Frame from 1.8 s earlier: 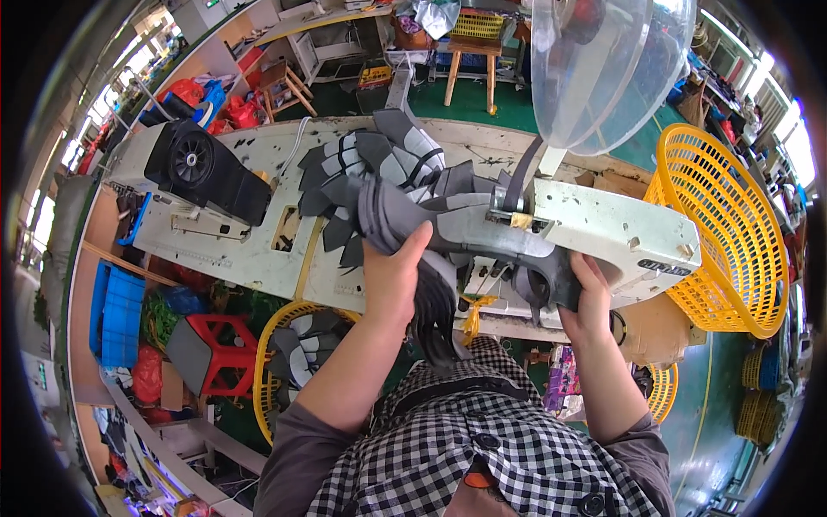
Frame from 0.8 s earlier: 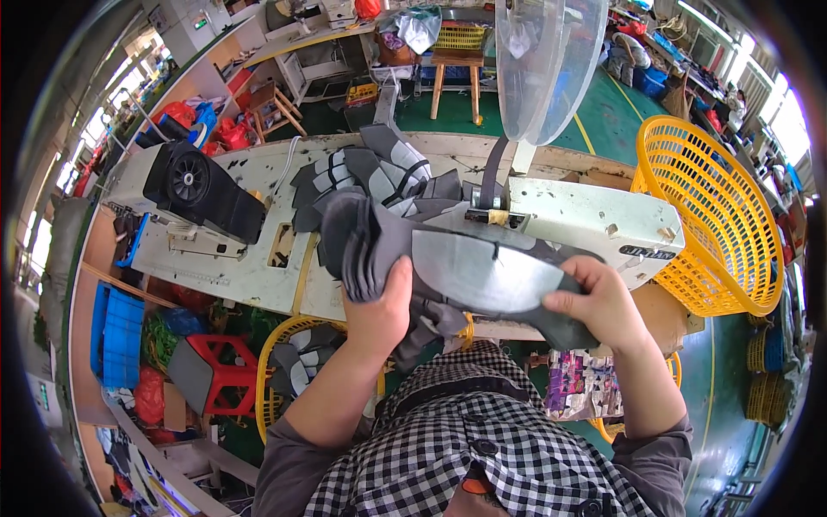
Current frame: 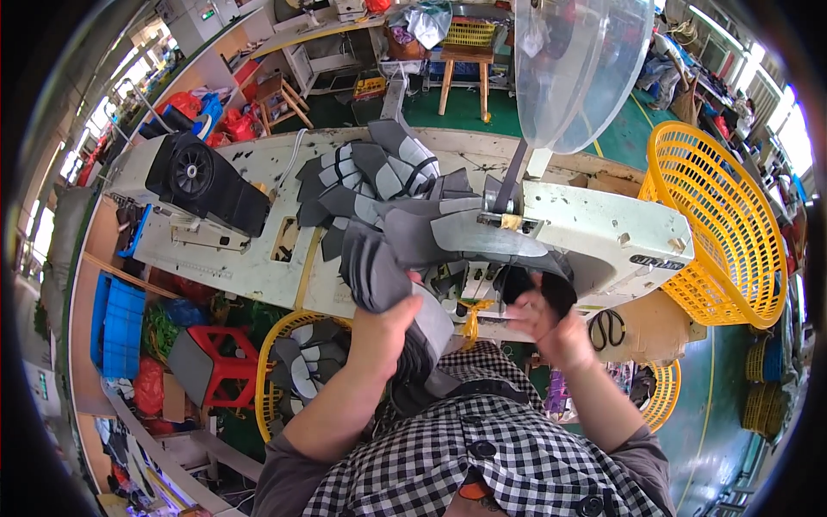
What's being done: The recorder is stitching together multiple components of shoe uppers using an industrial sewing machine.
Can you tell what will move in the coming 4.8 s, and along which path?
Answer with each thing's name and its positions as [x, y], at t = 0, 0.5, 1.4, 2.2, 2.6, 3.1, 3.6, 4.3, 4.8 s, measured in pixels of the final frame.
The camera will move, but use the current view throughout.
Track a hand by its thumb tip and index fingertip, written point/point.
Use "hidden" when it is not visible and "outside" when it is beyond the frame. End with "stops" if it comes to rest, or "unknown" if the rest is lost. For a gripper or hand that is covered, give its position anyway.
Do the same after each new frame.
stack of grey shoe upper pieces: [390, 287] [434, 304] [387, 243] [437, 318] [365, 267] [392, 238] [384, 247] [376, 245] [404, 234]
grey shoe upper piece: hidden hidden [483, 262] [488, 241] [488, 241] hidden hidden hidden hidden
grey shoe upper piece: hidden hidden hidden hidden [488, 297] [483, 264] [475, 235] [455, 220] hidden
grey shoe upper piece: hidden hidden hidden hidden hidden hidden hidden [480, 264] [479, 231]
left hand: [415, 294]/[403, 261] [437, 321]/[429, 270] [425, 250]/[406, 221] [431, 331]/[420, 278] [418, 282]/[404, 236] [430, 250]/[415, 223] [423, 260]/[411, 240] [422, 252]/[400, 224] [429, 230]/[407, 213]
right hand: [558, 319]/[534, 270] [460, 376]/[485, 316] [555, 257]/[547, 263] [450, 376]/[469, 315] [552, 317]/[553, 296] [542, 260]/[536, 258] [538, 282]/[520, 269] [553, 272]/[549, 265] [554, 245]/[548, 236]

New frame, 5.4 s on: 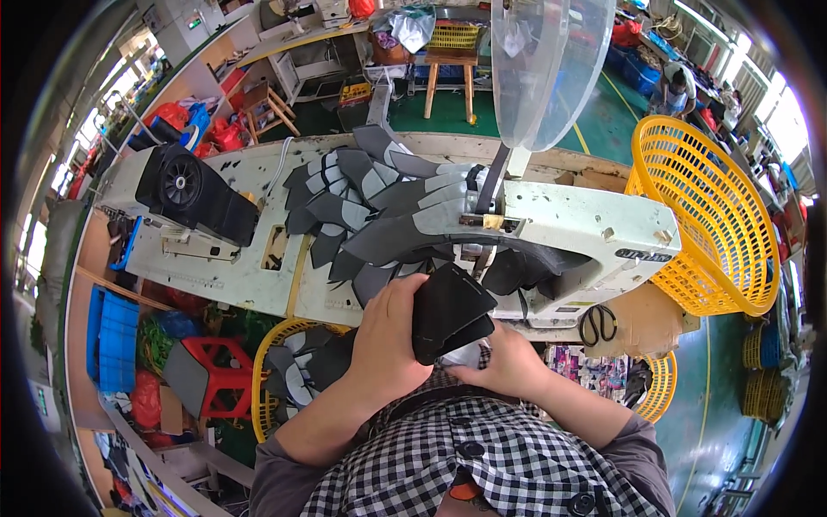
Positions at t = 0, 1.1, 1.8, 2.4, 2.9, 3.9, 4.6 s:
stack of grey shoe upper pieces: [450, 313] [385, 252] [366, 246] [384, 247] hidden hidden hidden
grey shoe upper piece: hidden [463, 241] [447, 222] hidden hidden hidden hidden
grey shoe upper piece: hidden hidden hidden hidden [437, 303] [456, 256] [449, 239]
left hand: [420, 325]/[422, 275] [415, 251]/[397, 233] [413, 244]/[387, 224] [413, 257]/[387, 241] [424, 310]/[422, 282] [420, 243]/[424, 242] [457, 235]/[455, 222]
right hand: [454, 376]/[469, 312] [522, 280]/[512, 275] [531, 276]/[526, 266] [540, 268]/[521, 254] [513, 347]/[515, 315] [530, 244]/[529, 228] [560, 257]/[561, 239]

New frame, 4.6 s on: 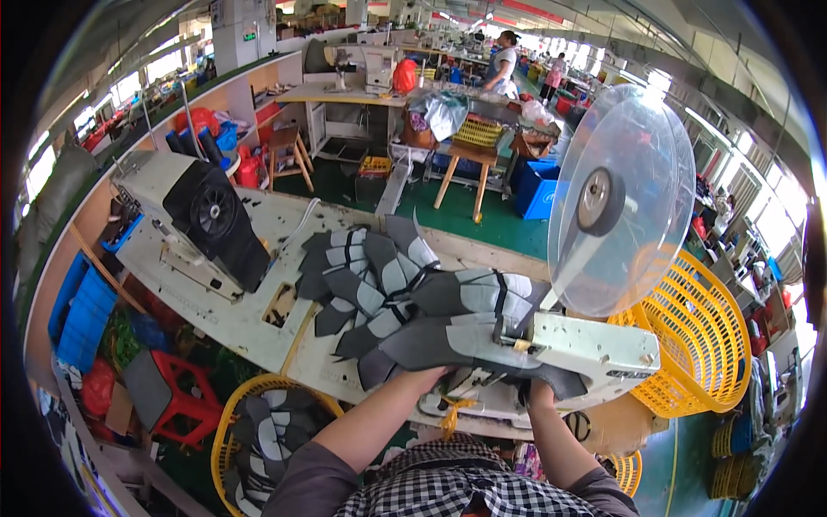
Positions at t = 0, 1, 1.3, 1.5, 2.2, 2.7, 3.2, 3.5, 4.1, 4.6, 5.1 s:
stack of grey shoe upper pieces: hidden hidden hidden hidden [259, 508] [257, 510] [263, 504] [260, 495] [262, 494] [256, 495] [281, 439]
left hand: [462, 336]/[461, 323] [441, 330]/[431, 316] [415, 381]/[394, 367] [407, 418]/[395, 408] [288, 447]/[274, 444] [276, 513]/outside [273, 511]/[283, 515] [289, 494]/[271, 513] [288, 484]/[294, 510] [280, 485]/[285, 492] [327, 473]/[310, 467]
right hand: [545, 363]/[549, 346] [517, 321]/[522, 307] [515, 333]/[518, 318] [539, 339]/[539, 324] [536, 436]/[529, 435] [516, 441]/[509, 442] [506, 428]/[498, 431] [512, 424]/[504, 427] [497, 442]/[491, 441] [490, 452]/[485, 449] [343, 463]/[330, 415]

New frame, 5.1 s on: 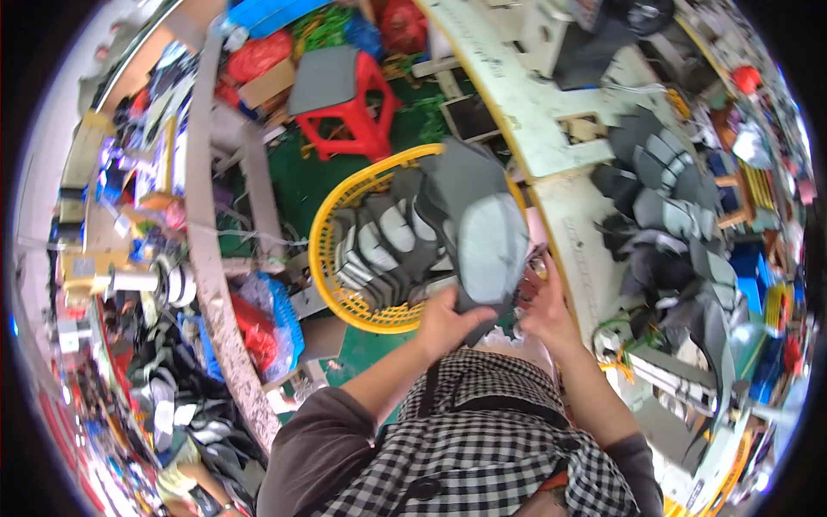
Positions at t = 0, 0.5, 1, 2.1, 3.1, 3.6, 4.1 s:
stack of grey shoe upper pieces: [481, 239] [592, 303] [656, 366] [689, 306] [684, 397] [732, 359] [717, 335]
grey shoe upper piece: hidden hidden hidden hidden hidden [690, 444] [710, 414]
left hand: [489, 313]/[473, 288] [564, 349]/[622, 274] [667, 427]/[703, 355] [694, 332]/[695, 290] [664, 420]/[712, 368] [702, 416]/[732, 366] [704, 364]/[729, 310]
right hand: [521, 324]/[547, 267] [569, 395]/[595, 318] [586, 441]/[641, 372] [697, 423]/[692, 409] [589, 424]/[621, 388] [636, 472]/[645, 461] [685, 450]/[687, 448]

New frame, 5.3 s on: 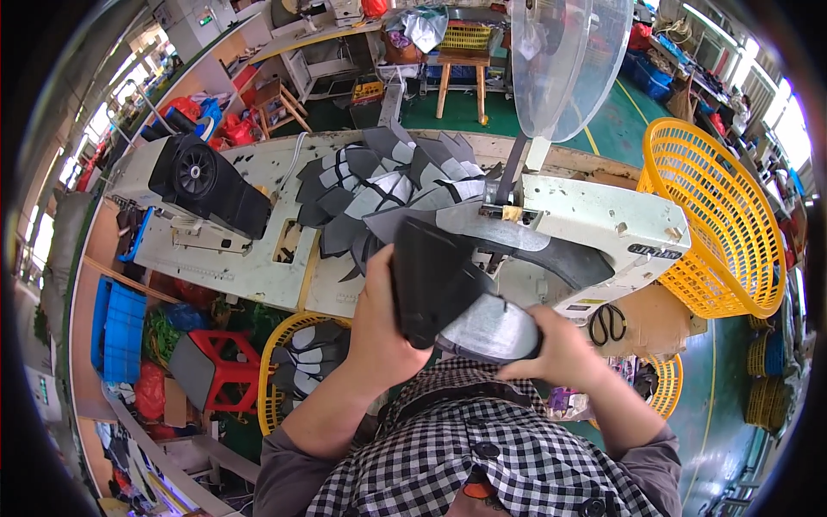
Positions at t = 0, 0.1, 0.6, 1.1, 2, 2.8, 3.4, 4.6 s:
stack of grey shoe upper pieces: [429, 278] [391, 257] [397, 226] [432, 297] [404, 227] [422, 296] [396, 238] [418, 298]
grey shoe upper piece: [488, 328] [492, 305] [485, 243] [490, 228] hidden hidden hidden hidden
grey shoe upper piece: hidden hidden hidden hidden [489, 257] [483, 230] [483, 230] hidden
grey shoe upper piece: hidden hidden hidden hidden hidden hidden [492, 261] [490, 226]
left hand: [433, 303]/[407, 246] [430, 279]/[389, 236] [425, 232]/[385, 222] [457, 316]/[425, 258] [436, 245]/[402, 219] [457, 304]/[430, 258] [434, 240]/[410, 218] [444, 294]/[431, 267]
right hand: [505, 370]/[521, 319] [543, 346]/[552, 314] [548, 244]/[543, 237] [460, 386]/[468, 315] [562, 262]/[556, 256] [473, 381]/[466, 323] [537, 273]/[540, 260] [502, 359]/[493, 315]

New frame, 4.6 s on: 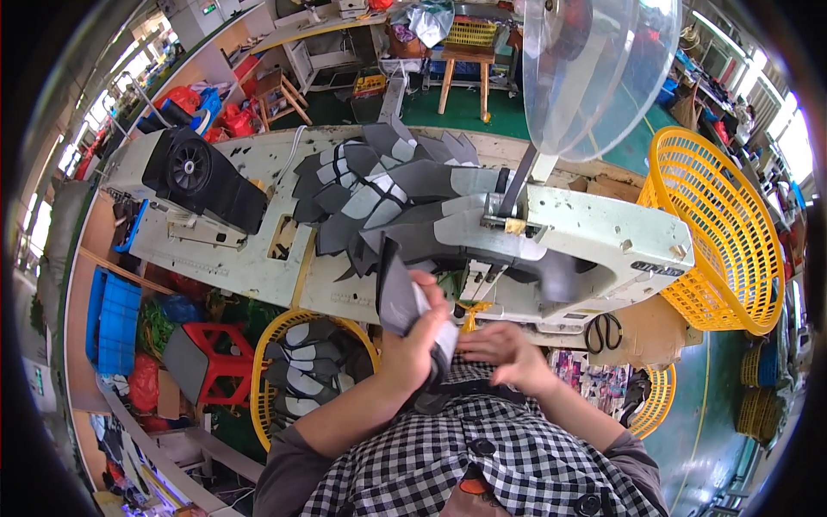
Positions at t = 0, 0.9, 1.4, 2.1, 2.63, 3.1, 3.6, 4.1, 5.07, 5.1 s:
stack of grey shoe upper pieces: [411, 308] [417, 279] [408, 258] hidden hidden hidden hidden hidden hidden hidden
stack of grey shoe upper pieces: hidden hidden hidden hidden hidden hidden [294, 423] [289, 445] [227, 430] [225, 423]
grey shoe upper piece: hidden [480, 335] [488, 265] [481, 239] [481, 239] hidden hidden hidden hidden hidden
grey shoe upper piece: hidden hidden hidden [450, 342] [475, 264] [473, 245] [474, 222] stops
left hand: [438, 304]/[425, 276] [433, 304]/[428, 262] [448, 254]/[427, 225] [478, 359]/[496, 306] [438, 252]/[438, 245] [441, 234]/[450, 235] [409, 385]/[399, 389] [340, 439]/[348, 450] [324, 440]/[292, 447] [329, 434]/[292, 439]
right hand: [494, 370]/[487, 323] [514, 369]/[527, 329] [550, 259]/[547, 250] [463, 407]/[454, 344] [558, 267]/[553, 258] [551, 249]/[550, 236] [513, 369]/[506, 364] [551, 358]/[540, 350] [354, 420]/[336, 393] [339, 419]/[325, 392]

